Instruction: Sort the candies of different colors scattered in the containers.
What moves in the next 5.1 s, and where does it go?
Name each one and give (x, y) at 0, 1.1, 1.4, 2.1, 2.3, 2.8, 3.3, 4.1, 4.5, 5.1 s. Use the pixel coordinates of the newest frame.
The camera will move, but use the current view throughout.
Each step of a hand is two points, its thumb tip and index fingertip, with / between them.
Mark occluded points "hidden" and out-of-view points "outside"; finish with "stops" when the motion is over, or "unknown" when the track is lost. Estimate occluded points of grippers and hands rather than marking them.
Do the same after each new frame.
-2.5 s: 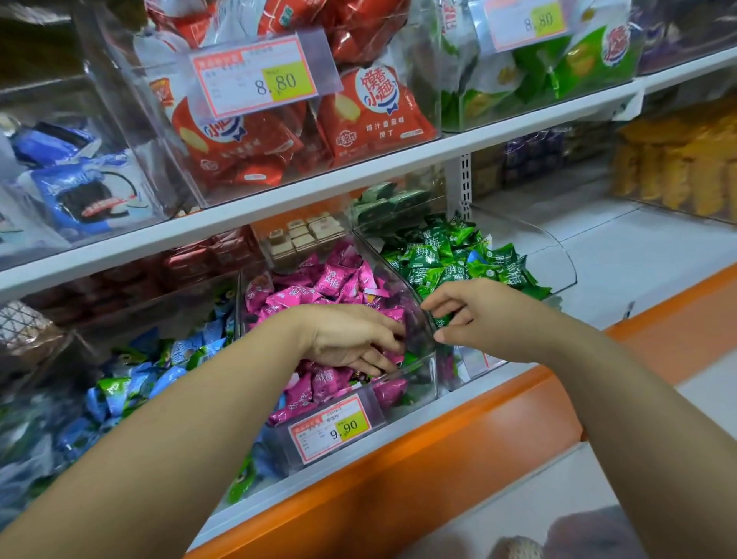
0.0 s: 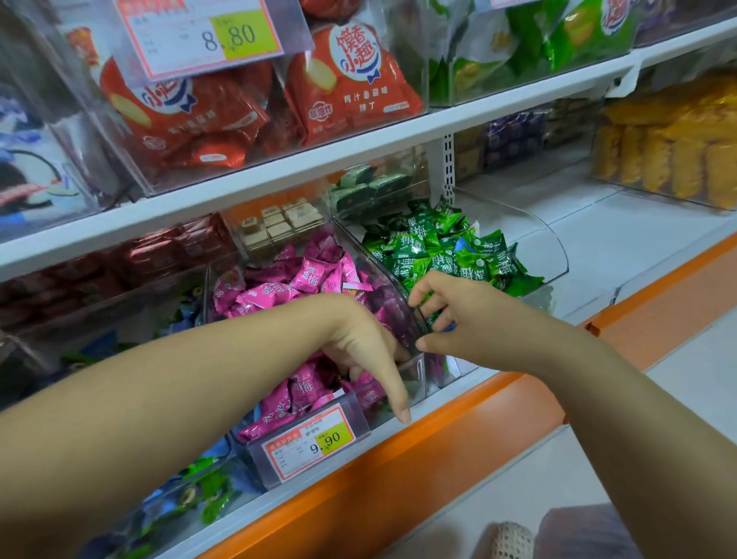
green wrapped candy: hidden (359, 349) (361, 326) (412, 231) (444, 223) hidden hidden hidden hidden hidden
green wrapped candy: hidden (374, 368) (377, 359) (467, 232) (479, 243) hidden hidden hidden hidden hidden
left hand: (404, 426)/(394, 374) (364, 370)/(389, 342) (368, 341)/(389, 318) (414, 240)/(415, 207) (432, 237)/(433, 197) (370, 289)/(383, 282) (294, 440)/(308, 409) (290, 439)/(306, 400) stops
right hand: (410, 341)/(403, 304) (367, 368)/(371, 346) (377, 349)/(384, 344) (479, 238)/(472, 223) (474, 243)/(458, 225) (413, 274)/(396, 269) (337, 441)/(333, 374) (325, 450)/(382, 400) (323, 456)/(379, 413) (316, 418)/(340, 369)

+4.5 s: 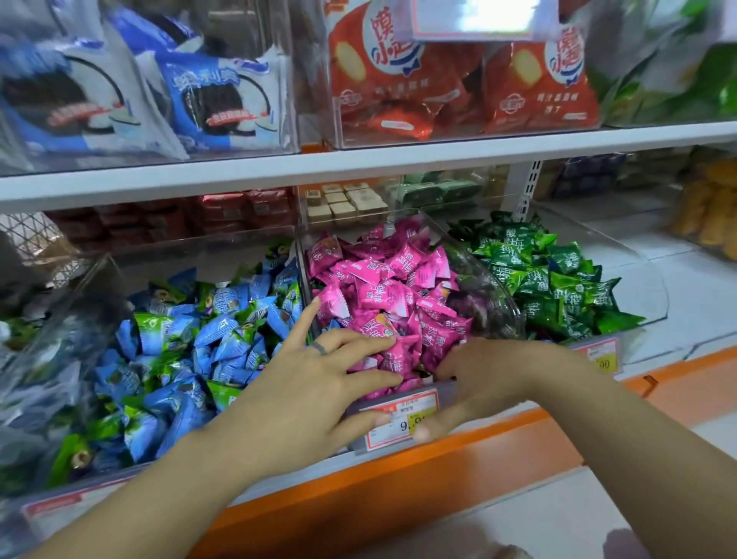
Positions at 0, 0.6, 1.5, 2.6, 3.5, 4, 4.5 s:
left hand: (395, 414)/(401, 381) (393, 412)/(401, 377) (310, 306)/(309, 236) (311, 350)/(340, 319) (314, 350)/(340, 320) (311, 355)/(340, 319) (315, 359)/(342, 322)
right hand: (411, 438)/(458, 410) (434, 401)/(428, 358) (383, 373)/(364, 331) (355, 372)/(342, 357) (368, 356)/(346, 340) (351, 360)/(357, 347) (349, 326)/(349, 345)

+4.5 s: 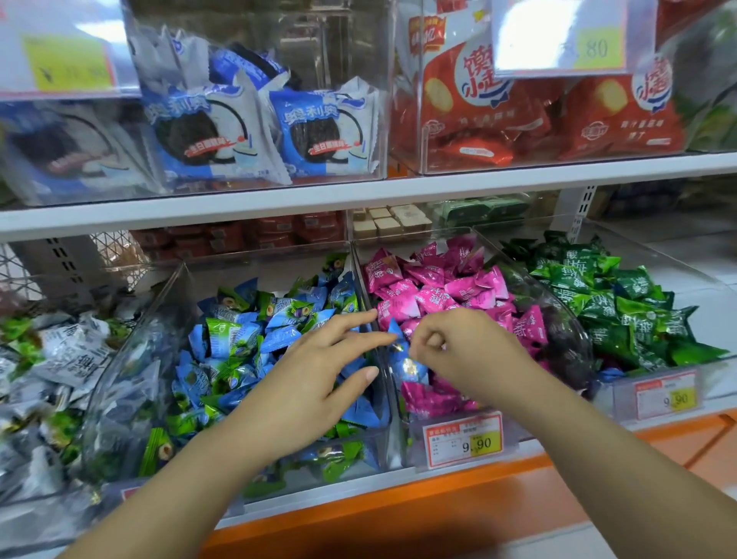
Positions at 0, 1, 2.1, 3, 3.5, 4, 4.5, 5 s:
blue and green wrapped candy: (404, 360) (363, 312) hidden hidden hidden hidden hidden hidden
pink wrapped candy: hidden hidden (476, 283) (484, 267) hidden hidden hidden hidden
blue and green wrapped candy: hidden hidden hidden (429, 311) (436, 294) (434, 305) (373, 296) (315, 317)
left hand: (382, 372)/(409, 337) (378, 337)/(378, 281) (377, 350)/(398, 319) (381, 352)/(402, 322) (378, 353)/(403, 323) (380, 354)/(404, 321) (385, 308)/(374, 242) (325, 314)/(335, 286)
right hand: (411, 342)/(412, 360) (404, 299)/(395, 303) (496, 272)/(494, 257) (450, 310)/(443, 292) (427, 294)/(418, 267) (430, 306)/(438, 294) (385, 290)/(387, 274) (440, 296)/(428, 291)

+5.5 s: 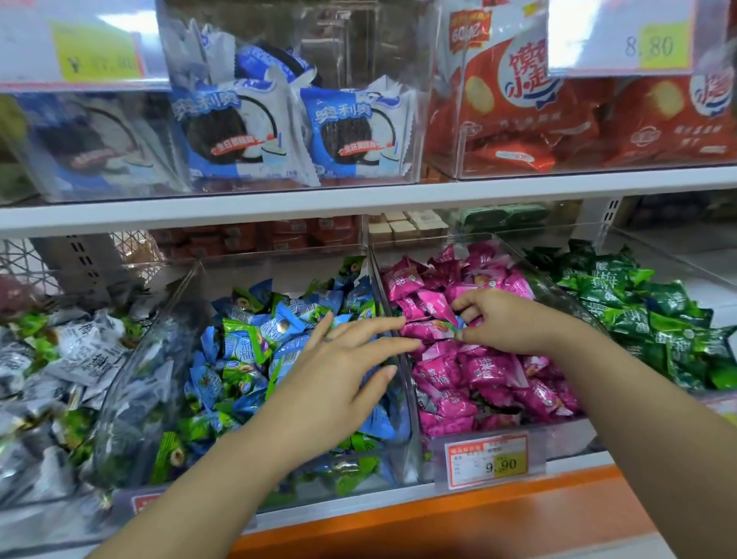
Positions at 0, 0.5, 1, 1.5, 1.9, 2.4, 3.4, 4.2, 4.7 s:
blue and green wrapped candy: (457, 327) (460, 336) (453, 282) (378, 305) (370, 312) hidden hidden hidden hidden
white and green wrapped candy: hidden hidden (479, 351) (479, 351) (471, 347) (451, 299) (376, 324) (383, 314) (353, 308)
white and green wrapped candy: hidden hidden hidden hidden hidden hidden (473, 360) (406, 331) (376, 323)
left hand: (395, 363)/(427, 333) (397, 361)/(427, 337) (417, 332)/(427, 282) (382, 318)/(394, 282) (372, 324)/(382, 285) (321, 303)/(327, 276) (383, 324)/(383, 279) (414, 339)/(412, 302) (383, 328)/(382, 297)
right hand: (454, 334)/(450, 305) (453, 334)/(467, 331) (461, 284)/(475, 282) (479, 338)/(483, 341) (487, 321)/(472, 338) (464, 278)/(455, 277) (459, 371)/(450, 345) (414, 312)/(414, 312) (449, 340)/(457, 338)

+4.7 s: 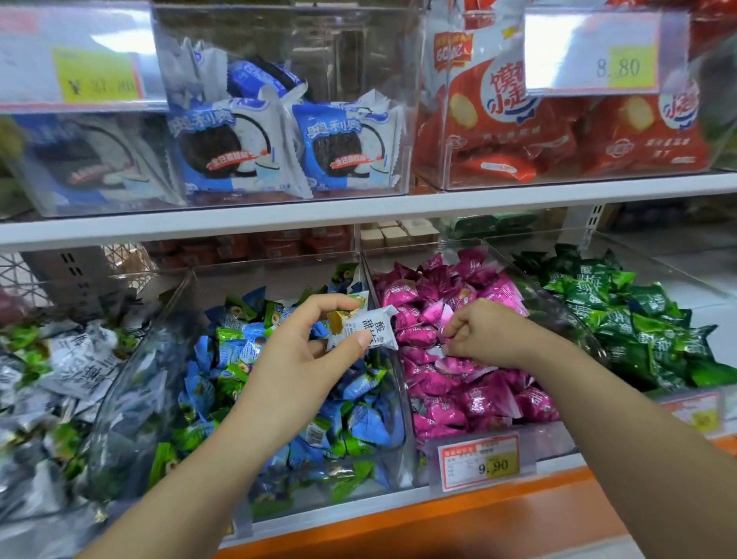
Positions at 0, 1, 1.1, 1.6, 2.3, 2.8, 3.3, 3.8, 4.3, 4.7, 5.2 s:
white and green wrapped candy: (346, 316) (347, 325) (328, 326) (61, 353) hidden hidden hidden hidden hidden hidden hidden
white and green wrapped candy: (368, 330) (375, 336) (365, 340) (182, 341) hidden hidden hidden hidden hidden hidden hidden
white and green wrapped candy: hidden (393, 296) (369, 299) (154, 311) hidden hidden hidden hidden hidden hidden hidden
left hand: (375, 334)/(373, 304) (376, 335)/(375, 294) (362, 343)/(365, 287) (174, 338)/(176, 280) (5, 352)/outside outside (58, 312)/(71, 287) (350, 328)/(363, 307) (407, 333)/(416, 325) (401, 340)/(417, 330) (400, 339)/(416, 327)
right hand: (441, 344)/(449, 342) (400, 314)/(393, 282) (385, 312)/(368, 281) (210, 304)/(147, 287) (51, 384)/(38, 360) (38, 344)/(5, 336) (102, 349)/(78, 343) (417, 350)/(394, 346) (424, 367)/(418, 342) (447, 339)/(444, 310) (417, 377)/(400, 371)

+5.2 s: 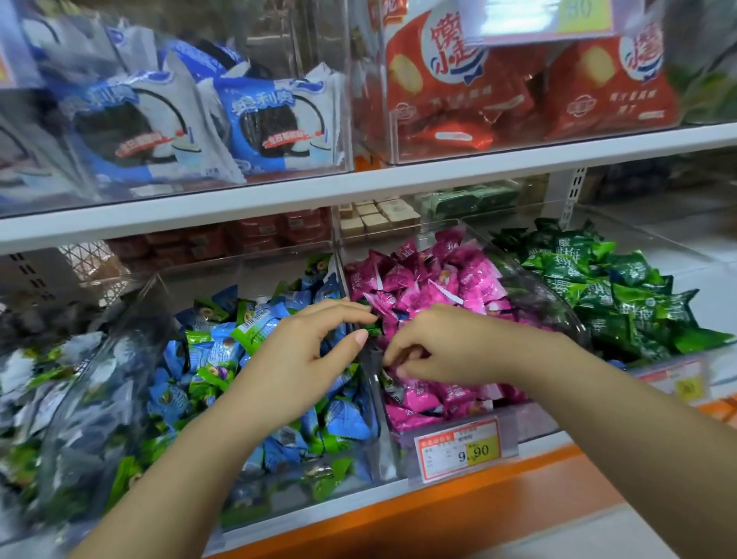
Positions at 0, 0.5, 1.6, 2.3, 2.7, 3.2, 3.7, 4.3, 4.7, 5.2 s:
white and green wrapped candy: hidden hidden (300, 294) (309, 307) (322, 310) hidden hidden hidden hidden hidden
white and green wrapped candy: hidden hidden hidden hidden (378, 320) (350, 317) (348, 323) (354, 324) (336, 329) (342, 325)
white and green wrapped candy: hidden hidden hidden hidden hidden hidden (445, 394) (445, 394) (444, 400) (457, 386)
left hand: (368, 329)/(385, 315) (363, 332)/(384, 320) (309, 276)/(288, 259) (311, 305)/(316, 280) (324, 293)/(335, 262) (354, 311)/(368, 293) (352, 315)/(367, 294) (357, 314)/(372, 295) (335, 319)/(351, 301) (347, 319)/(360, 296)
right hand: (391, 366)/(376, 361) (379, 385)/(377, 366) (378, 355)/(375, 355) (411, 344)/(380, 353) (401, 310)/(381, 309) (451, 380)/(434, 366) (422, 350)/(417, 336) (447, 383)/(434, 388) (444, 406)/(423, 393) (449, 365)/(441, 377)

